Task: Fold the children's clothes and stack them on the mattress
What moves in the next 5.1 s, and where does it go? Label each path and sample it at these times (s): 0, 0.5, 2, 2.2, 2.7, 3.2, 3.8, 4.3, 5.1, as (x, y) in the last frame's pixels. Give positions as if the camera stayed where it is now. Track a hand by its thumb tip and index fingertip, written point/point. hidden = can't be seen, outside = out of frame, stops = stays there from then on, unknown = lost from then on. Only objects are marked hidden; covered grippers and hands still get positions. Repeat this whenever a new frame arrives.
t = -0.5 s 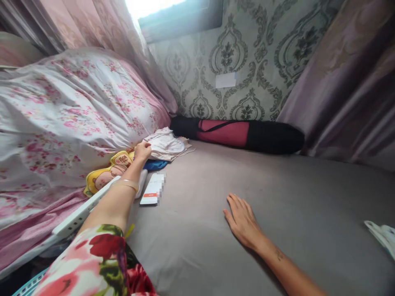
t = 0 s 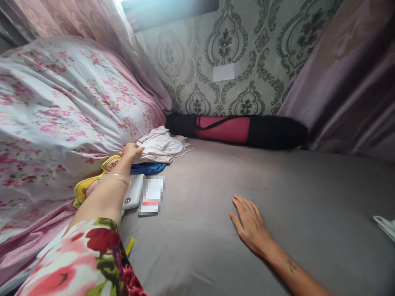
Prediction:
white baby shirt with blue trim: (157, 143) (158, 137) (274, 184) (301, 208) (294, 227) (292, 228) (290, 226) (290, 225) (289, 197)
left hand: (144, 149)/(141, 150) (149, 135)/(147, 134) (255, 162)/(257, 145) (260, 172)/(256, 171) (267, 189)/(261, 185) (266, 195)/(259, 189) (254, 185)/(249, 182) (261, 190)/(254, 190) (266, 154)/(257, 152)
right hand: (232, 215)/(232, 201) (232, 214)/(231, 201) (321, 181)/(305, 176) (375, 193)/(347, 188) (325, 198)/(312, 193) (319, 198)/(312, 199) (311, 197)/(306, 198) (325, 196)/(320, 198) outside/(373, 172)

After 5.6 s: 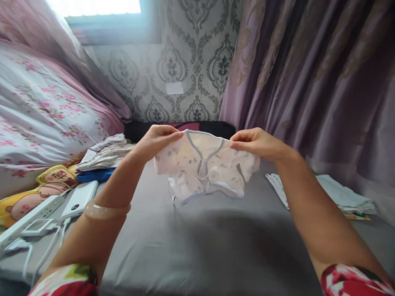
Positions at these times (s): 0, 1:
white baby shirt with blue trim: (206, 164) (203, 150)
left hand: (181, 134)/(180, 138) (187, 132)/(188, 134)
right hand: (230, 145)/(231, 146) (227, 135)/(228, 139)

